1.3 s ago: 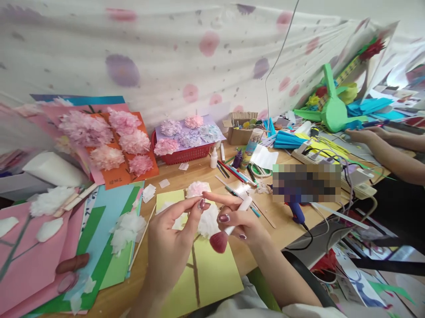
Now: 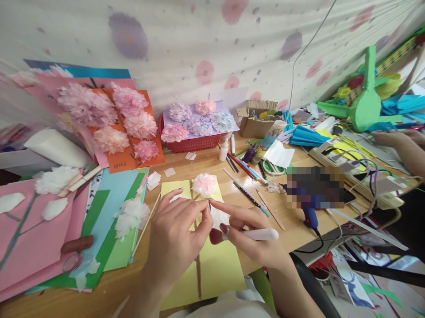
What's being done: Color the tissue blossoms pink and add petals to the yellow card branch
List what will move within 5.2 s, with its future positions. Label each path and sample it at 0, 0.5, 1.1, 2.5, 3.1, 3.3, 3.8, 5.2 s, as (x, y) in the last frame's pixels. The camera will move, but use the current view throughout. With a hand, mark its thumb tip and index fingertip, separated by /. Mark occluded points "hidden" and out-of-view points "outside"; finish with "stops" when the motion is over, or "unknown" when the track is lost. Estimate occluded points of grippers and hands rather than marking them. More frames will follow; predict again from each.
white-handled makeup brush with pink bristles: (244, 235) (245, 238) (235, 239) (324, 310) (278, 283) (271, 273) (269, 271) (266, 256)
left hand: (204, 208)/(209, 211) (209, 207)/(216, 203) (199, 208)/(206, 218) (239, 210)/(247, 207) (215, 219)/(224, 213) (211, 215)/(217, 211) (207, 218)/(216, 213) (208, 211)/(215, 212)
right hand: (226, 230)/(209, 202) (232, 232)/(208, 197) (216, 235)/(204, 203) (308, 296)/(251, 214) (263, 279)/(221, 215) (256, 266)/(217, 212) (255, 265)/(216, 214) (251, 249)/(218, 202)

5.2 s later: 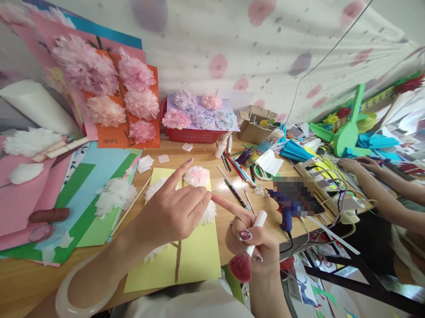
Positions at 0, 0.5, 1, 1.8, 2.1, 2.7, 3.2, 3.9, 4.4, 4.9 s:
white-handled makeup brush with pink bristles: (250, 245) (253, 242) (268, 189) (219, 170) (212, 180) (194, 177) (187, 177) (196, 188) (197, 187) (189, 183)
yellow card with branch and tissue blossoms: (180, 238) (180, 238) (180, 238) (173, 226) (172, 226) (166, 225) (160, 224) (162, 228) (174, 220) (177, 219)
left hand: (205, 198)/(210, 200) (197, 191)/(205, 193) (229, 212)/(223, 216) (180, 173)/(182, 179) (179, 173)/(182, 179) (178, 173)/(178, 182) (176, 173)/(172, 182) (176, 173)/(175, 182) (177, 174)/(179, 182) (174, 181)/(185, 169)
right hand: (239, 237)/(212, 193) (239, 232)/(216, 191) (280, 183)/(260, 188) (212, 158)/(212, 174) (208, 164)/(209, 180) (190, 169)/(196, 184) (183, 172)/(194, 185) (190, 181)/(196, 187) (188, 180)/(192, 186) (189, 180)/(191, 185)

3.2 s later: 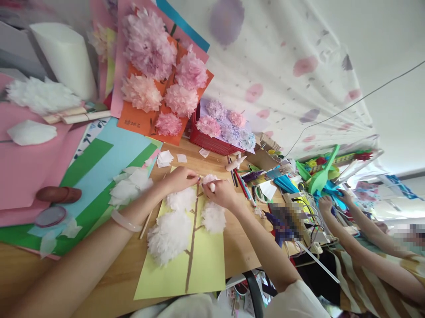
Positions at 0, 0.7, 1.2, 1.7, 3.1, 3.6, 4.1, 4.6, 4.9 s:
white-handled makeup brush with pink bristles: (211, 186) (218, 199) (215, 198) (207, 191) (218, 190) (220, 183) (241, 183) (235, 174) (209, 161)
yellow card with branch and tissue blossoms: (191, 232) (190, 236) (199, 229) (200, 227) (217, 217) (217, 216) (216, 215) (220, 214) (215, 215)
left hand: (199, 179)/(192, 186) (198, 179)/(193, 187) (196, 180)/(195, 188) (191, 185)/(201, 176) (197, 233)/(196, 191) unknown
right hand: (209, 181)/(214, 195) (214, 192)/(217, 198) (207, 188)/(208, 195) (208, 189)/(208, 194) (213, 187)/(211, 190) (213, 183)/(211, 187) (248, 167)/(233, 178) (240, 160)/(226, 175) (200, 157)/(202, 168)

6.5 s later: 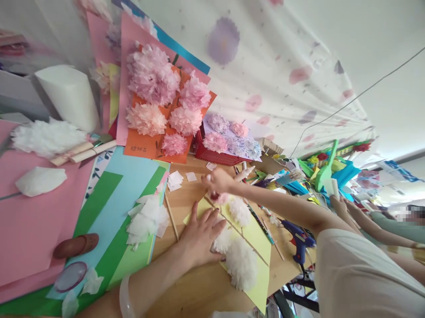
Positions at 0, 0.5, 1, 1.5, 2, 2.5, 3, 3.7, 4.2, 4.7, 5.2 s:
white-handled makeup brush with pink bristles: (211, 185) (214, 180) (270, 218) (263, 218) (254, 204) (245, 216) (240, 220) (246, 214) (247, 208) (250, 210) (248, 228)
yellow card with branch and tissue blossoms: (232, 238) (234, 238) (231, 243) (211, 257) (202, 251) (202, 254) (201, 257) (200, 254) (199, 255) (197, 255) (184, 258)
left hand: (227, 260)/(225, 222) (227, 263)/(226, 225) (209, 246)/(222, 225) (217, 220)/(214, 199) (213, 224)/(211, 192) stops
right hand: (204, 179)/(210, 188) (210, 170)/(216, 180) (277, 204)/(266, 218) (266, 211)/(258, 219) (250, 205)/(248, 216) (246, 207)/(244, 218) (241, 211)/(243, 223) (246, 212)/(245, 223) (245, 209)/(243, 220) (250, 206)/(245, 217) (250, 215)/(248, 226)

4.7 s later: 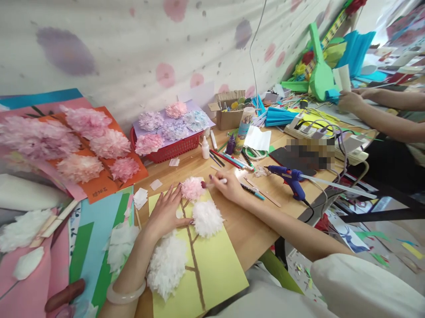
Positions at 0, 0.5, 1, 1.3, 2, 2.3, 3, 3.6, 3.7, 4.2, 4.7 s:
white-handled makeup brush with pink bristles: (214, 183) (211, 203) (228, 187) (211, 190) (238, 176) (255, 185) (230, 211) (198, 228) (196, 227) (195, 224) (199, 228)
yellow card with branch and tissue blossoms: (193, 245) (181, 253) (173, 257) (173, 258) (170, 260) stops
left hand: (190, 217)/(184, 188) (186, 225)/(188, 194) (184, 211)/(196, 199) (203, 224)/(194, 199) (220, 207)/(220, 208) (207, 206)/(210, 208) (196, 216)/(190, 218) (174, 238)/(175, 235) (167, 240)/(169, 235) (160, 236)/(167, 234) (181, 232)/(179, 234)
right hand: (208, 180)/(214, 191) (205, 190)/(213, 200) (220, 167)/(225, 185) (203, 173)/(209, 187) (236, 160)/(239, 175) (259, 168)/(254, 183) (221, 220)/(225, 217) (185, 266)/(198, 238) (180, 262)/(194, 238) (182, 233)/(193, 229) (189, 237)/(197, 234)

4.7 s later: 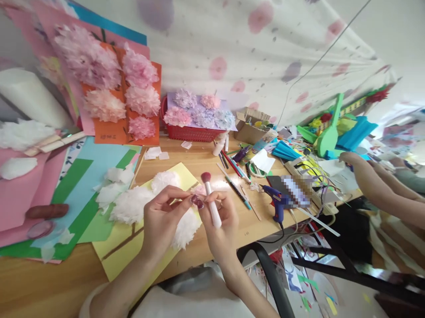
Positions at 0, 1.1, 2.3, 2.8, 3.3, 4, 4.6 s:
white-handled makeup brush with pink bristles: (211, 200) (246, 199) (241, 196) (243, 189) (246, 197) (244, 202) (243, 202)
left hand: (195, 197)/(192, 198) (220, 195)/(225, 197) (219, 201)/(220, 204) (221, 201)/(223, 205) (216, 201)/(224, 205) (211, 205)/(222, 205) (210, 206)/(223, 205)
right hand: (202, 203)/(208, 204) (228, 202)/(243, 204) (224, 202)/(239, 201) (227, 197)/(240, 193) (232, 206)/(245, 205) (229, 210)/(242, 211) (229, 207)/(242, 210)

